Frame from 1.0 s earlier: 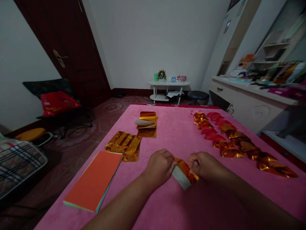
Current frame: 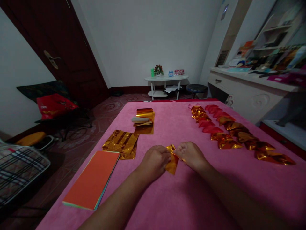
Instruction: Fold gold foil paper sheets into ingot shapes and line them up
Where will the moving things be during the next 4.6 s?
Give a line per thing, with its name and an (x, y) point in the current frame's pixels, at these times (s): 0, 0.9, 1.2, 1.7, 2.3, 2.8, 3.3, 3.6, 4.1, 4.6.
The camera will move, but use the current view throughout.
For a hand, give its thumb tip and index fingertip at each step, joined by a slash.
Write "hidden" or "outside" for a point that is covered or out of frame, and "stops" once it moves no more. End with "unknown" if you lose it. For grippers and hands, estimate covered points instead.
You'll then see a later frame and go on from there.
gold foil sheet folded into an ingot: (172, 160) (170, 156) (169, 156) (168, 157) (168, 156) (168, 156) (168, 157) (167, 156) (164, 153) (164, 152)
right hand: (177, 151)/(179, 156) (182, 170)/(173, 166) (175, 168)/(169, 168) (173, 163)/(174, 167) (173, 163)/(177, 166) (174, 163)/(173, 164) (172, 167)/(169, 170) (169, 163)/(167, 166) (173, 157)/(169, 162) (173, 159)/(172, 165)

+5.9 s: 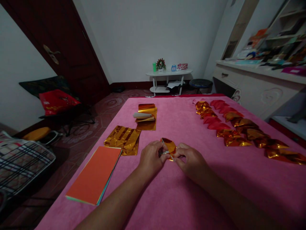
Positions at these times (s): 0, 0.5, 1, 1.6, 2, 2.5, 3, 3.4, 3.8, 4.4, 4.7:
gold foil sheet folded into an ingot: (169, 148) (167, 148) (169, 149) (168, 148) (168, 148) (168, 148) (167, 147) (172, 155) stops
left hand: (169, 156)/(166, 153) (171, 153)/(164, 134) (170, 154)/(170, 144) (171, 160)/(173, 161) (168, 156)/(171, 156) (166, 156)/(166, 155) (158, 146)/(164, 134) (158, 152)/(169, 153) (165, 157)/(170, 157) (165, 163)/(170, 160) (167, 160)/(171, 159)
right hand: (176, 157)/(175, 162) (176, 160)/(173, 161) (180, 160)/(175, 163) (176, 158)/(174, 160) (175, 157)/(173, 160) (176, 158)/(174, 158) (175, 157)/(172, 160) (188, 153)/(183, 158) (187, 158)/(183, 161) (183, 157)/(180, 159) (182, 160)/(177, 159)

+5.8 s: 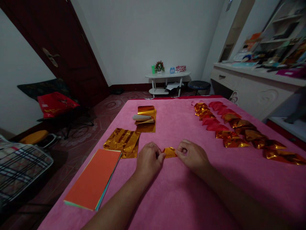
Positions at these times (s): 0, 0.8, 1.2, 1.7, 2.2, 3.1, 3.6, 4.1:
gold foil sheet folded into an ingot: (170, 153) (168, 152) (169, 153) (166, 163) (167, 158) (168, 152) stops
left hand: (163, 154)/(160, 158) (165, 154)/(162, 155) (164, 151)/(162, 155) (169, 154)/(167, 162) (165, 152)/(161, 159) (161, 148)/(160, 153) (166, 152)/(165, 145) (164, 153)/(168, 150)
right hand: (178, 150)/(181, 154) (177, 152)/(178, 154) (175, 150)/(178, 157) (170, 158)/(172, 167) (174, 154)/(175, 161) (175, 150)/(176, 151) (179, 146)/(176, 147) (172, 150)/(172, 148)

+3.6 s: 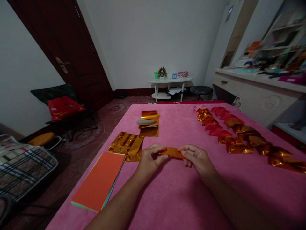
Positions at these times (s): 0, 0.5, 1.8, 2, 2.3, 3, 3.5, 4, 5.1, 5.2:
gold foil sheet folded into an ingot: (172, 153) (172, 155) (173, 158) (173, 159) (172, 159) (171, 158) (176, 158) (173, 157) (224, 162) (245, 164)
left hand: (169, 156)/(169, 149) (167, 157)/(172, 154) (167, 153)/(164, 162) (167, 152)/(165, 162) (164, 149)/(164, 164) (164, 148)/(161, 162) (169, 152)/(166, 166) (164, 151)/(166, 164) (169, 152)/(171, 164) (169, 152)/(171, 164)
right hand: (182, 150)/(179, 151) (176, 155)/(175, 153) (178, 153)/(181, 163) (177, 154)/(182, 165) (177, 154)/(181, 166) (178, 153)/(181, 166) (181, 149)/(185, 162) (179, 151)/(183, 163) (240, 161)/(232, 162) (264, 165)/(254, 163)

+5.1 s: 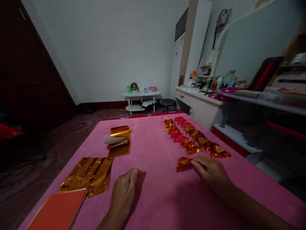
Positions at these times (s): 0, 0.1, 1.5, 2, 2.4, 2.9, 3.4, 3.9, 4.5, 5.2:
gold foil sheet folded into an ingot: (185, 164) (198, 161) (199, 156) stops
left hand: (137, 170)/(141, 182) (138, 170)/(141, 182) (144, 171)/(139, 187) stops
right hand: (192, 161)/(188, 163) (206, 160)/(202, 160) (174, 162)/(168, 158) (178, 128)/(174, 126) (176, 129)/(173, 128) (175, 126)/(173, 127) (176, 126)/(175, 128) (175, 125)/(174, 126) (172, 126)/(169, 122) unknown

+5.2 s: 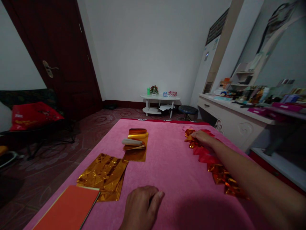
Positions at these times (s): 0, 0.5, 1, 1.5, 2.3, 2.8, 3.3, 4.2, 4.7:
gold foil ingot: (191, 139) (191, 139) (191, 139) (192, 138) (195, 133) stops
gold foil ingot: (194, 145) (194, 145) (194, 145) (194, 145) (194, 145) (195, 145) (200, 137) stops
red paper ingot: (199, 151) (199, 151) (199, 151) (199, 151) (199, 151) (199, 151) (199, 151) (201, 151) (202, 141)

